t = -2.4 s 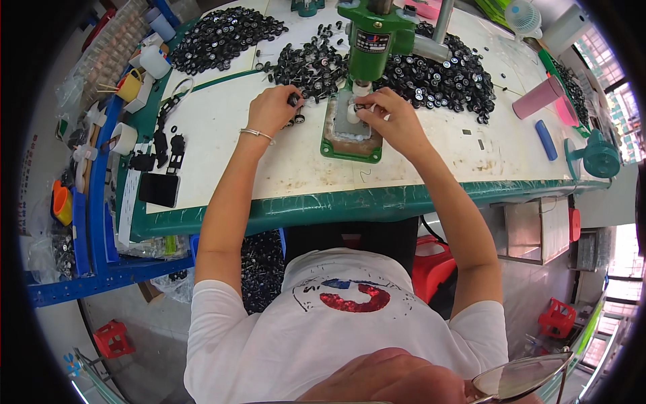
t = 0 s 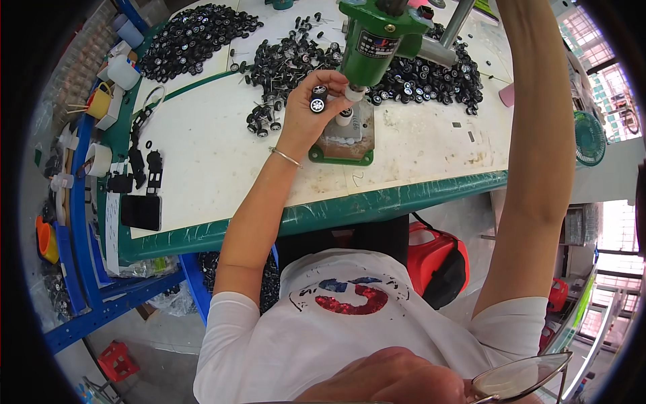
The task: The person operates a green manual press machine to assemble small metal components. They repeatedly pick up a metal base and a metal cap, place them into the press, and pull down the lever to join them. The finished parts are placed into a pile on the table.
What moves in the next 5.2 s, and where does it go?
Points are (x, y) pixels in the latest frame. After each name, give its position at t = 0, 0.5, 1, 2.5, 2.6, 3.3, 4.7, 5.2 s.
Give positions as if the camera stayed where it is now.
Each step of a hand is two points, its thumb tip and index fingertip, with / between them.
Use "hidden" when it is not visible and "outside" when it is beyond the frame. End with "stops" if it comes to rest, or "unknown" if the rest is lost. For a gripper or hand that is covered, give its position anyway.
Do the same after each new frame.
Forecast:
metal press lever: hidden hidden hidden (438, 8) (438, 8) (438, 8) hidden (490, 38)
bunch of black wheels on axles: (319, 99) (313, 105) (327, 97) (282, 112) (284, 111) (292, 105) (323, 102) (319, 105)
small black wheel: hidden hidden hidden (404, 97) (401, 96) (339, 111) stops
left hand: (349, 104)/(340, 83) (346, 107)/(338, 84) (352, 101)/(344, 90) (301, 103)/(299, 101) (305, 102)/(301, 102) (319, 103)/(319, 100) (349, 107)/(344, 97) (346, 108)/(342, 99)

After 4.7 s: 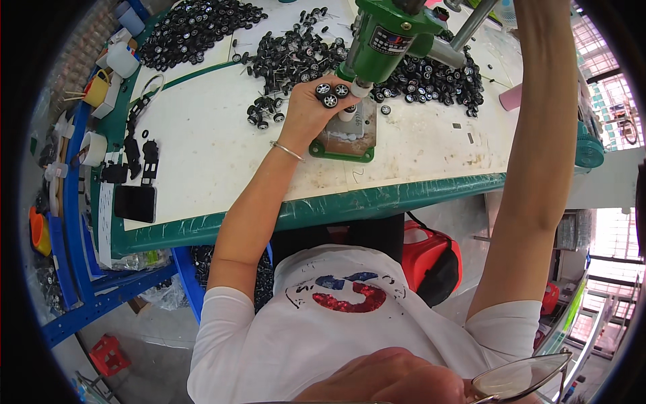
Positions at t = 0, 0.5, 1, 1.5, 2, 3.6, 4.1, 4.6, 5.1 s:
metal press lever: hidden (504, 47) (472, 26) (450, 14) (450, 14) (470, 23) (482, 32) (505, 52) (482, 12)
bunch of black wheels on axles: (330, 95) (325, 98) (328, 88) (259, 112) (253, 100) (327, 93) (323, 96) (320, 99) (320, 90)
small black wheel: (386, 109) (386, 109) (386, 109) (386, 109) (389, 102) (349, 110) stops
left hand: (356, 102)/(352, 91) (353, 103)/(349, 93) (346, 93)/(345, 86) (274, 114)/(268, 107) (281, 91)/(281, 92) (357, 104)/(354, 89) (357, 101)/(349, 93) (355, 104)/(348, 94) (348, 89)/(343, 84)

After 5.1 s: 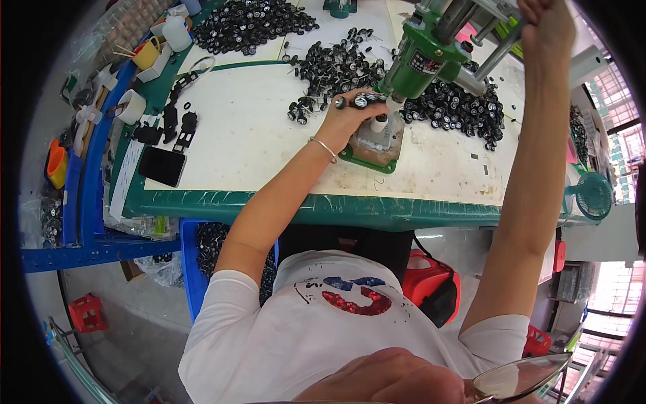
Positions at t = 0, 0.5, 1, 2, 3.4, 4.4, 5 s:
metal press lever: (502, 48) (490, 52) (490, 52) (490, 52) (508, 69) (488, 43) (487, 46)
bunch of black wheels on axles: (358, 101) (316, 100) (299, 93) (343, 104) (359, 105) (246, 175) hidden
small black wheel: hidden hidden (420, 116) (381, 119) (381, 119) hidden hidden
left hand: (383, 105)/(379, 100) (312, 104)/(312, 101) (325, 94)/(321, 94) (372, 111)/(367, 109) (388, 117)/(383, 110) (269, 200)/(264, 188) (273, 220)/(281, 200)

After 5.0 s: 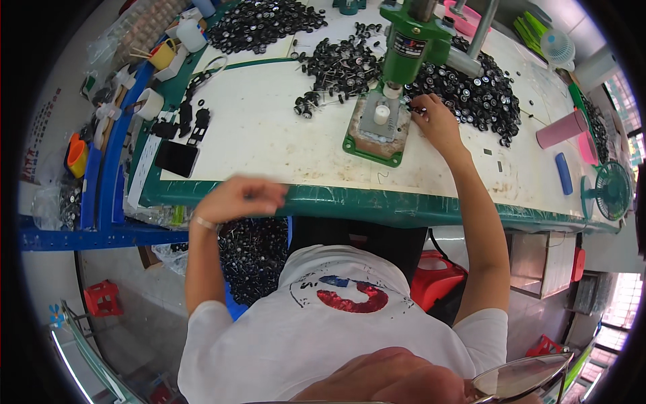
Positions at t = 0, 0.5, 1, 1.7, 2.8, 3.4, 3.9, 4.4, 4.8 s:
metal press lever: (485, 27) (485, 27) (485, 27) (485, 27) hidden (498, 42) (497, 26) (482, 27) (482, 27)
bunch of black wheels on axles: hidden hidden (353, 86) (378, 86) (387, 105) (383, 109) (378, 95) (291, 96) (324, 98)
small black wheel: (417, 110) (419, 114) (384, 103) (380, 109) (382, 114) (382, 114) (378, 105) hidden hidden
left hand: (275, 211)/(284, 192) (333, 97)/(333, 93) (349, 95)/(347, 90) (375, 97)/(374, 91) (389, 107)/(389, 100) (388, 108)/(388, 103) (380, 98)/(378, 91) (305, 103)/(308, 96) (322, 103)/(319, 100)
right hand: (413, 114)/(415, 106) (423, 118)/(420, 111) (386, 105)/(385, 99) (385, 114)/(391, 97) unknown

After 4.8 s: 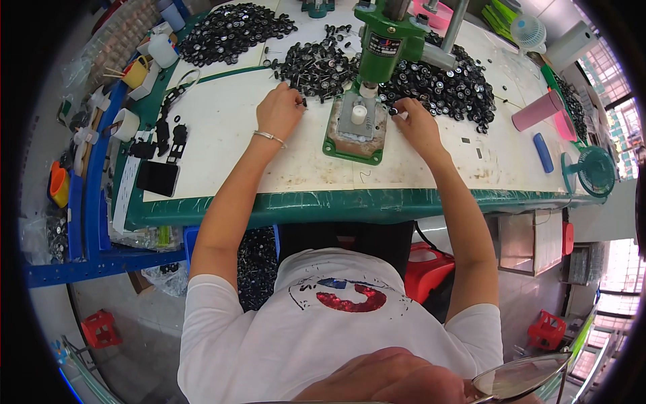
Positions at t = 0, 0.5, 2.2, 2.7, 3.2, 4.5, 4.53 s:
metal press lever: (455, 24) (455, 24) (463, 22) (465, 25) (470, 33) (457, 17) (457, 17)
bunch of black wheels on axles: (302, 102) (305, 100) (340, 102) (340, 102) (337, 104) (268, 108) (270, 107)
small black wheel: (394, 111) (404, 106) (361, 113) (361, 113) (361, 113) hidden hidden
left hand: (300, 107)/(297, 104) (306, 105)/(303, 104) (369, 105)/(369, 98) (369, 105)/(369, 98) (366, 109)/(366, 102) (281, 77)/(283, 84) (281, 77)/(282, 83)

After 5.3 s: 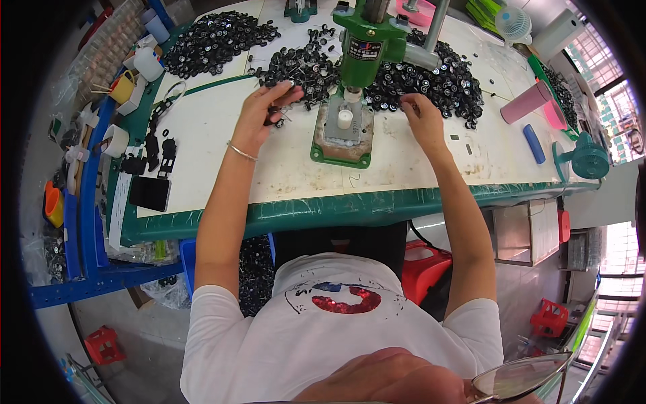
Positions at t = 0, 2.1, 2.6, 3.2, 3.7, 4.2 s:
bunch of black wheels on axles: (274, 110) (334, 107) (332, 104) (308, 113) (241, 125) (252, 125)
small black wheel: (407, 105) (347, 118) (347, 115) hidden hidden hidden
small black wheel: hidden (393, 129) (393, 129) (393, 129) (353, 114) (327, 114)
left hand: (286, 86)/(288, 87) (351, 113)/(351, 103) (350, 110)/(349, 102) (308, 80)/(322, 81) (250, 95)/(254, 102) (269, 131)/(262, 125)

